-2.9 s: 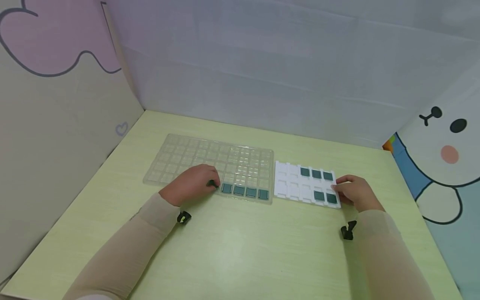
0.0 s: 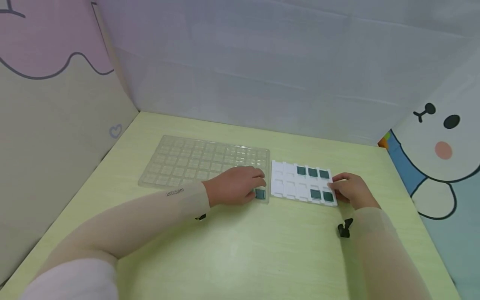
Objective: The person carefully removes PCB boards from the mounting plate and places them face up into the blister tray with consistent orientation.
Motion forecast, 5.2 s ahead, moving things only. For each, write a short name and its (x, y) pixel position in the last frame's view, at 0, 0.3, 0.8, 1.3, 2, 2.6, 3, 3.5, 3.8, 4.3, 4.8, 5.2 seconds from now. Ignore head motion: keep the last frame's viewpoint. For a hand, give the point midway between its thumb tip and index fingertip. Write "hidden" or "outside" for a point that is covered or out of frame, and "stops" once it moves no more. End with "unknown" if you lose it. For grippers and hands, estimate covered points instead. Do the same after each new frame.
left hand: (257, 189) (268, 186) (283, 177) (293, 170) (305, 171) (307, 169) (306, 174) (303, 170) stops

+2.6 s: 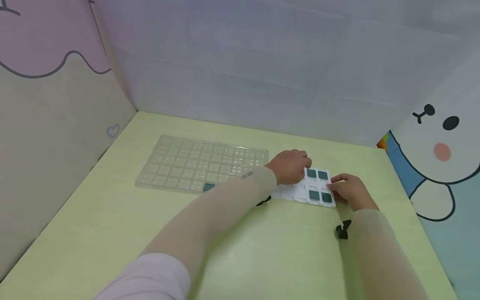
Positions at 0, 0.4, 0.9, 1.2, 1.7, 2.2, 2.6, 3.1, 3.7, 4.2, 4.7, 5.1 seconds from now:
left hand: (305, 170) (305, 175) (302, 171) (301, 171) (303, 171) (304, 171) (304, 171) (307, 170) (310, 174) (311, 181) (298, 177) (288, 174)

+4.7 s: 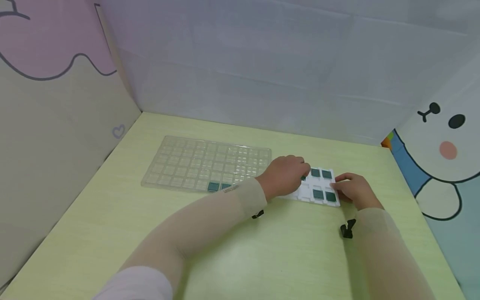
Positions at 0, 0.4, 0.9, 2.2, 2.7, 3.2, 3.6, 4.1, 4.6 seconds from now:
small green square PCB: (304, 178) (295, 175) (283, 174) (254, 171) (241, 170) (235, 172) (224, 171) (209, 173) (202, 178)
left hand: (302, 176) (292, 174) (281, 175) (254, 173) (241, 173) (234, 175) (223, 175) (209, 176) (202, 181)

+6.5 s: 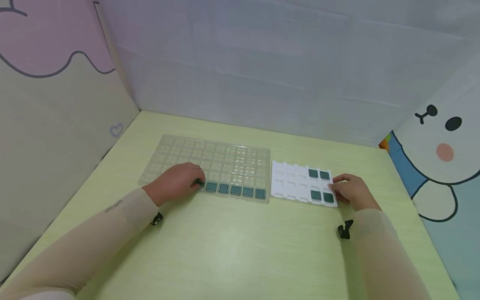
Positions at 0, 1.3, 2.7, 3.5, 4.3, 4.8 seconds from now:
left hand: (199, 185) (198, 187) (210, 189) (232, 185) (266, 190) (286, 190)

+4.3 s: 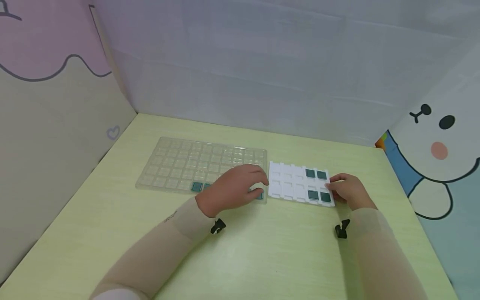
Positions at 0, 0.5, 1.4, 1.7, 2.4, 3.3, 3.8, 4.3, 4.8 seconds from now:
left hand: (263, 190) (283, 190) (309, 199) (314, 202) (318, 204) (317, 202) (316, 199) (314, 198) (312, 196)

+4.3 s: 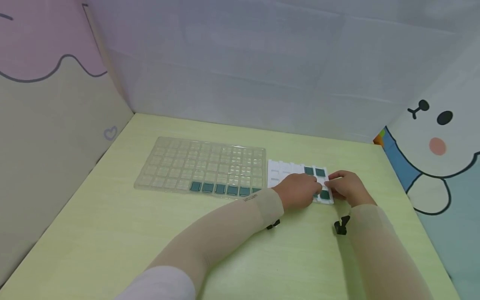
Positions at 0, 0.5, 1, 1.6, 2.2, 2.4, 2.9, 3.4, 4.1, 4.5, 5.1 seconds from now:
small green square PCB: (314, 195) (314, 195) hidden hidden hidden hidden hidden hidden (306, 192) (294, 191) (268, 184)
left hand: (313, 196) (311, 194) (312, 193) (315, 193) (316, 192) (317, 192) (319, 191) (317, 193) (302, 192) (291, 191) (268, 188)

